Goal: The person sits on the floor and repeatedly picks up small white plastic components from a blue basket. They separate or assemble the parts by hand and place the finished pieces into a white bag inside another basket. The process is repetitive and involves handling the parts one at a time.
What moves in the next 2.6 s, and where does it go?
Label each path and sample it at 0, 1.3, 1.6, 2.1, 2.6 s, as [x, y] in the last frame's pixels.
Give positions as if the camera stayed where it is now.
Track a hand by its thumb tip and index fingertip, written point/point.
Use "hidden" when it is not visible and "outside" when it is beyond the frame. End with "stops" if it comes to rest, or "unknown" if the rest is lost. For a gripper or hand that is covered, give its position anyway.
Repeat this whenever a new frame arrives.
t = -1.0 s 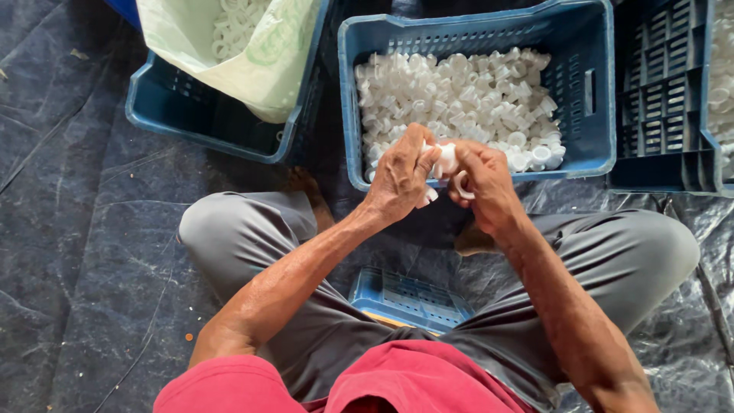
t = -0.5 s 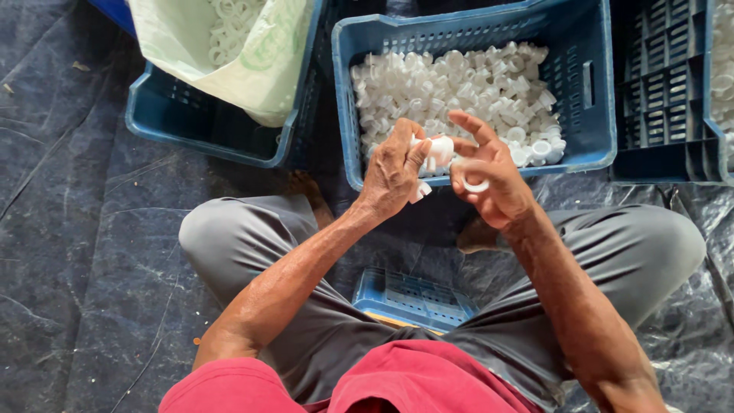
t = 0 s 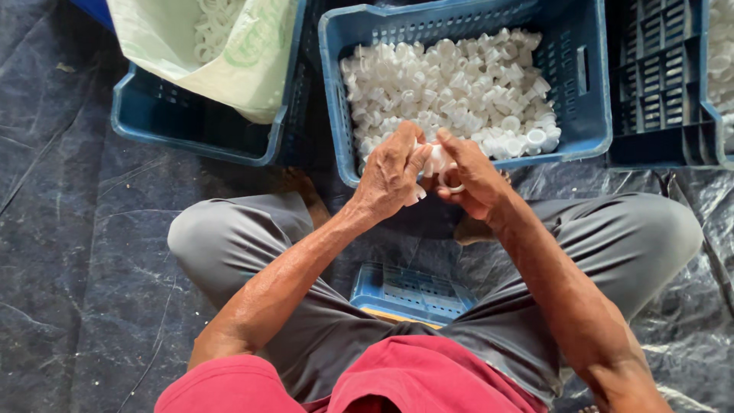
bunch of white plastic rings: [452, 180] [616, 137] [710, 155] [671, 129] [482, 146]
white plastic cap with ring: hidden hidden hidden [527, 111] [442, 132]
right hand: [446, 133]/[428, 146] [655, 112]/[631, 115] outside/[730, 142] [701, 93]/[692, 94] [474, 121]/[457, 123]

